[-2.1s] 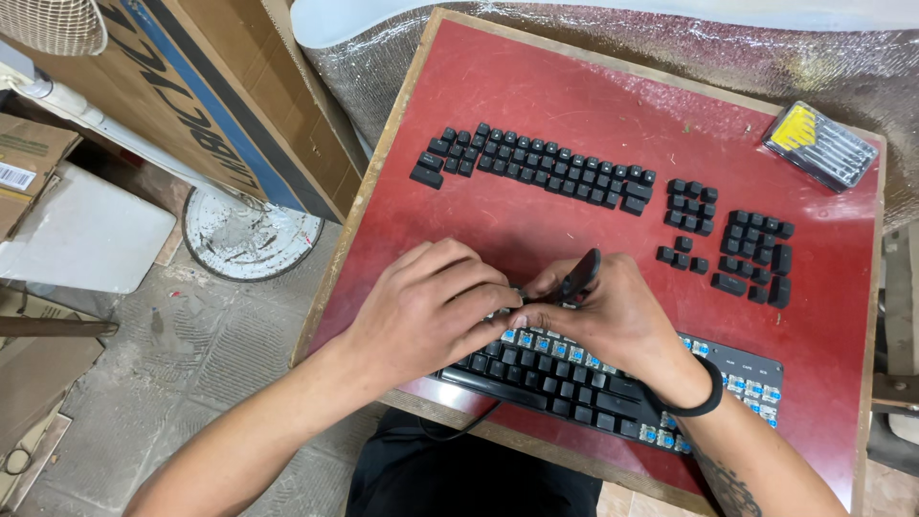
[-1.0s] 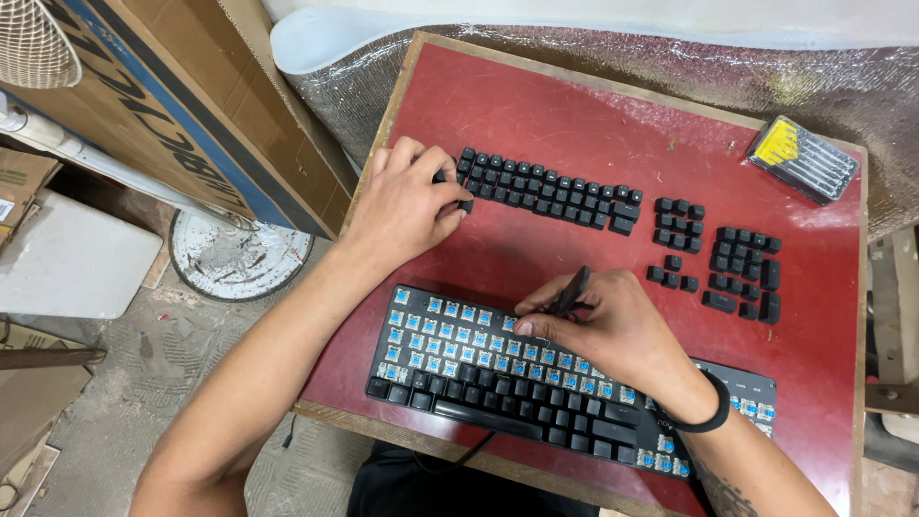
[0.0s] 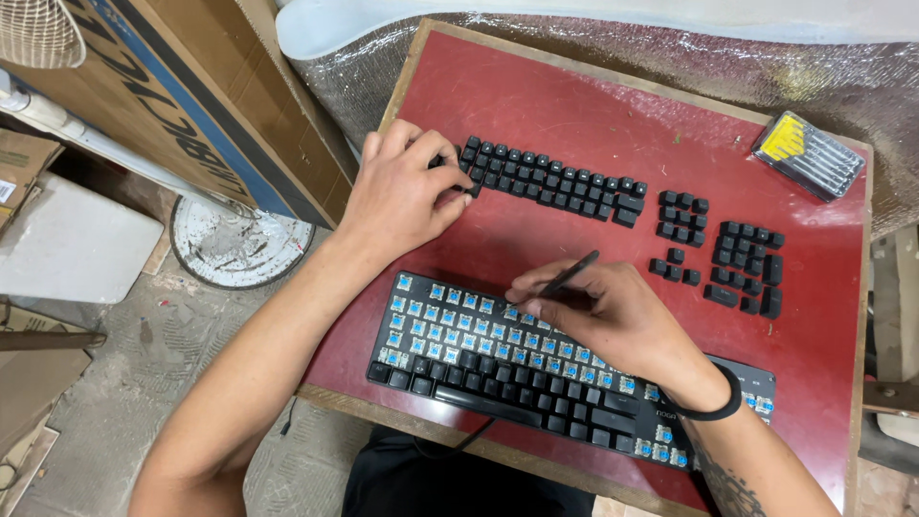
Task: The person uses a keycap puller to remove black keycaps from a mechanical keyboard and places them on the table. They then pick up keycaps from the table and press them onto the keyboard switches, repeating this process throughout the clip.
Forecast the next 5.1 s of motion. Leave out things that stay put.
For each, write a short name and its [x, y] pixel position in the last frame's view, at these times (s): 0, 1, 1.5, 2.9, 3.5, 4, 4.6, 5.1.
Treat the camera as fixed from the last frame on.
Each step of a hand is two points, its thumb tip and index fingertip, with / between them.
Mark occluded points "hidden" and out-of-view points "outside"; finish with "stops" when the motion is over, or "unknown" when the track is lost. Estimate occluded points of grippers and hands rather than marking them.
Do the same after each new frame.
black keycap puller: [564, 277] [486, 352] [528, 308] [614, 261] [658, 243] [663, 242] [658, 243] [563, 302]
black keycap: hidden hidden [466, 343] hidden [489, 208] [487, 198] stops
left hand: [460, 200]/[458, 188] [447, 386]/[446, 366] [467, 383]/[464, 327] [458, 287]/[471, 282] [483, 216]/[481, 203] [483, 206]/[477, 195] [482, 201]/[476, 191] [465, 330]/[467, 316]
right hand: [526, 302]/[510, 289] [471, 357]/[466, 355] [487, 336]/[472, 327] [546, 288]/[532, 272] [583, 261]/[571, 245] [587, 264]/[574, 245] [587, 265]/[573, 248] [526, 332]/[514, 318]

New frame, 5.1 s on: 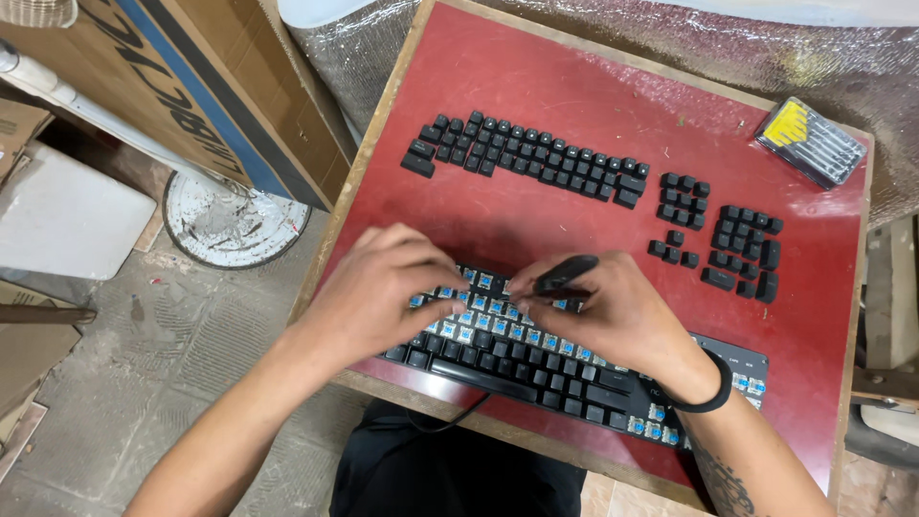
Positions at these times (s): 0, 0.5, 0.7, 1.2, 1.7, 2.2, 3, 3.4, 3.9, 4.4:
black keycap puller: [560, 274] [524, 324] [508, 330] [511, 327] [563, 282] [583, 277] [595, 273] [576, 282] [608, 273] [600, 282]
black keycap: hidden hidden hidden hidden [485, 313] [495, 297] [494, 283] [514, 287] [539, 274] [533, 280]
left hand: [461, 304]/[462, 289] [458, 356]/[455, 336] [459, 356]/[455, 337] [459, 355]/[454, 334] [483, 325]/[481, 302] [490, 306]/[483, 291] [493, 283]/[480, 276] [512, 293]/[499, 287] [480, 337]/[474, 327] [479, 341]/[477, 342]
right hand: [522, 304]/[510, 289] [487, 334]/[485, 325] [478, 342]/[481, 336] [484, 339]/[474, 340] [504, 306]/[489, 297] [523, 296]/[505, 289] [523, 278]/[511, 267] [500, 301]/[502, 300] [525, 288]/[526, 279] [523, 296]/[522, 282]

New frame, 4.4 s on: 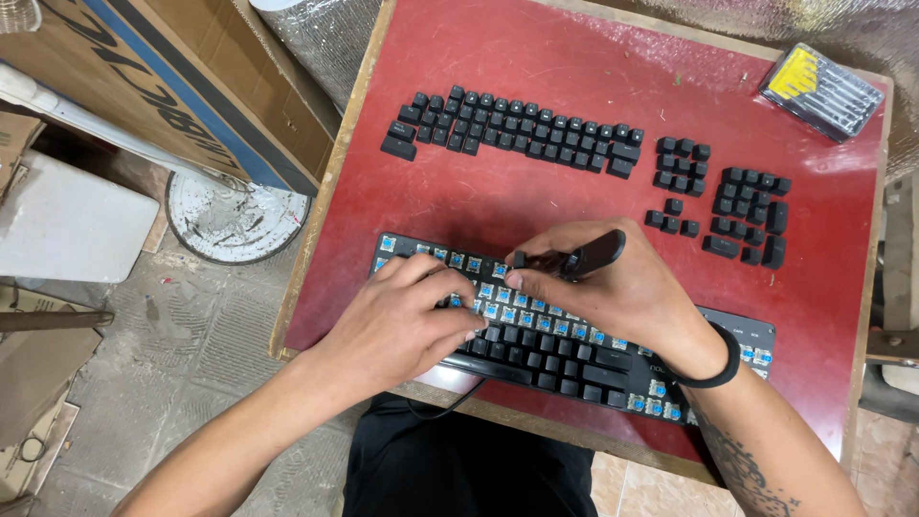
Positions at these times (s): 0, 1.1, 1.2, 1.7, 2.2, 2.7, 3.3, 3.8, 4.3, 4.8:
black keycap puller: [590, 257] [565, 261] [564, 263] [597, 240] [600, 235] [577, 218] [528, 311] [500, 338] [523, 330] [564, 287]
black keycap: [518, 260] [488, 268] [503, 274] [470, 184] [483, 154] stops
left hand: [471, 324]/[469, 326] [484, 309]/[486, 255] [509, 292]/[510, 260] [461, 191]/[465, 181] [475, 157]/[470, 157] [467, 193]/[467, 181] [475, 349]/[475, 334] [474, 351]/[473, 335] [476, 353]/[472, 336] [487, 347]/[480, 305]
right hand: [511, 277]/[510, 261] [495, 287]/[508, 264] [493, 289]/[506, 271] [521, 258]/[521, 245] [527, 252]/[529, 240] [539, 240]/[524, 237] [498, 329]/[497, 326] [493, 340]/[493, 336] [493, 336]/[488, 331] [507, 310]/[498, 306]

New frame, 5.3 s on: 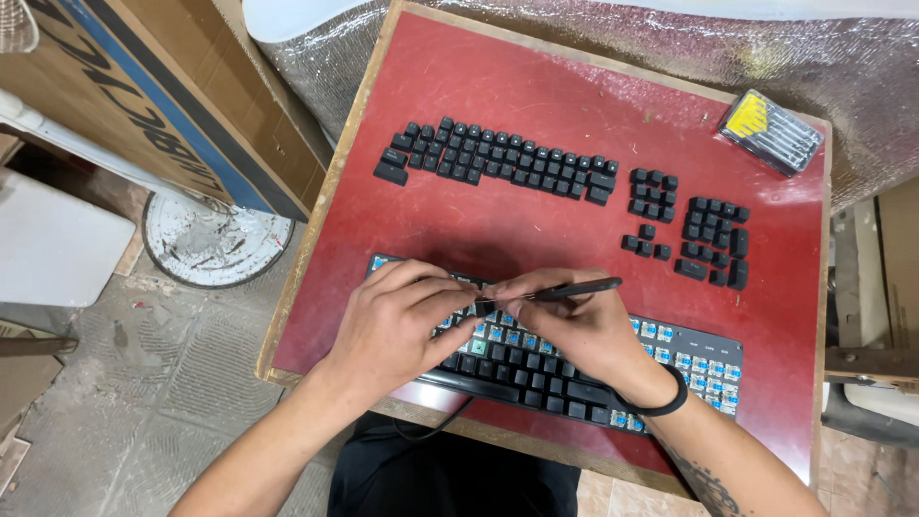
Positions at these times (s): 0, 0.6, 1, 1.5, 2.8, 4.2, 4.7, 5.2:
black keycap puller: [572, 290] [588, 296] [610, 291] [567, 273] [583, 276] [571, 281] [569, 277] [604, 253]
black keycap: [484, 306] [487, 294] [486, 289] [504, 283] [524, 295] [518, 298] [511, 305] [481, 228]
left hand: [480, 312]/[473, 301] [482, 303]/[476, 293] [484, 292]/[484, 280] [491, 292]/[495, 284] [464, 345]/[468, 348] [485, 345]/[472, 320] [515, 308]/[511, 294] [473, 232]/[469, 224]
right hand: [506, 305]/[495, 292] [518, 305]/[508, 304] [543, 289]/[532, 288] [500, 294]/[497, 286] [522, 308]/[518, 293] [512, 318]/[517, 303] [506, 310]/[509, 305] [543, 288]/[531, 259]

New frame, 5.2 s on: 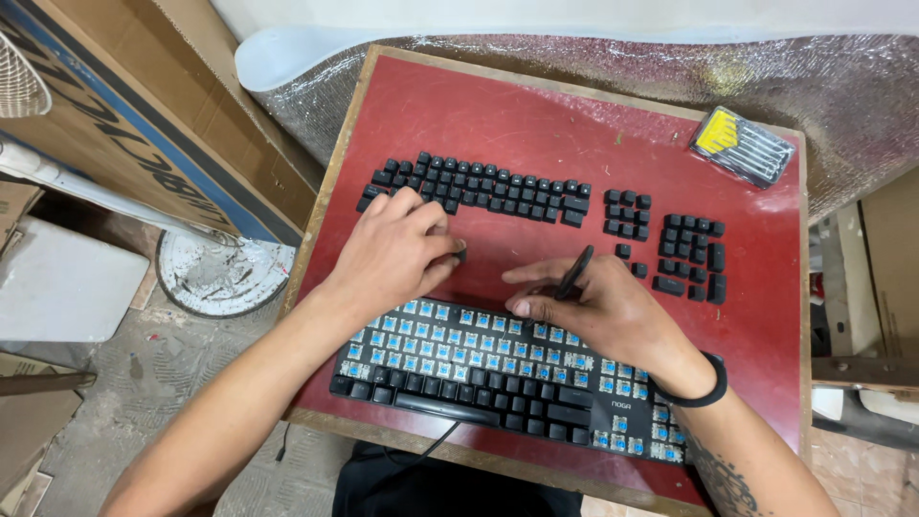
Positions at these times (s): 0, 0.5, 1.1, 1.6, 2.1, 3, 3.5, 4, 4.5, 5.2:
black keycap puller: [572, 274] [572, 241] [534, 304] [489, 365] [490, 368] [508, 362] [509, 378] [556, 320] [560, 327] [558, 338]
black keycap: [459, 253] [464, 215] stops
black keycap: hidden hidden hidden hidden hidden hidden hidden [485, 348] [475, 329] [479, 337]
left hand: [453, 257]/[449, 249] [458, 209]/[446, 217] [455, 244]/[434, 251] [458, 412]/[452, 383] [455, 411]/[450, 380] [455, 408]/[450, 377] [451, 406]/[448, 377] [470, 399]/[460, 355] [476, 342]/[474, 321] [483, 345]/[472, 332]
right hand: [514, 311]/[504, 283] [543, 276]/[521, 267] [500, 337]/[505, 333] [482, 380]/[491, 370] [483, 376]/[489, 365] [483, 370]/[481, 366] [482, 374]/[476, 373] [501, 335]/[487, 336] [498, 330]/[483, 325] [496, 334]/[486, 337]

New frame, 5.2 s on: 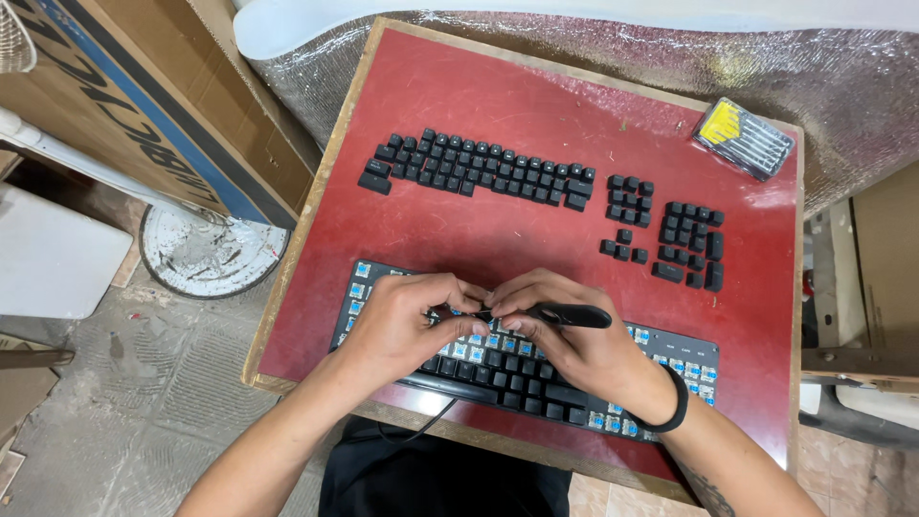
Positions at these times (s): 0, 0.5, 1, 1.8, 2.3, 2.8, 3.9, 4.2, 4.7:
black keycap puller: [564, 314] [567, 320] [578, 324] [633, 258] [641, 243] [639, 247] [645, 248] [645, 246] [572, 299]
black keycap: [484, 313] [478, 310] [482, 314] [480, 240] [479, 212] [488, 195] stops
left hand: [486, 322]/[476, 309] [479, 322]/[487, 300] [500, 323]/[485, 303] [461, 266]/[465, 261] [474, 213]/[457, 219] [481, 197]/[466, 202] [475, 209]/[467, 188] [475, 202]/[469, 181] [473, 362]/[470, 336]
right hand: [502, 309]/[492, 312] [506, 308]/[496, 311] [503, 319]/[499, 314] [565, 251]/[558, 249] [579, 236]/[567, 235] [574, 238]/[563, 236] [579, 242]/[572, 237] [581, 240]/[571, 235] [536, 320]/[526, 315]

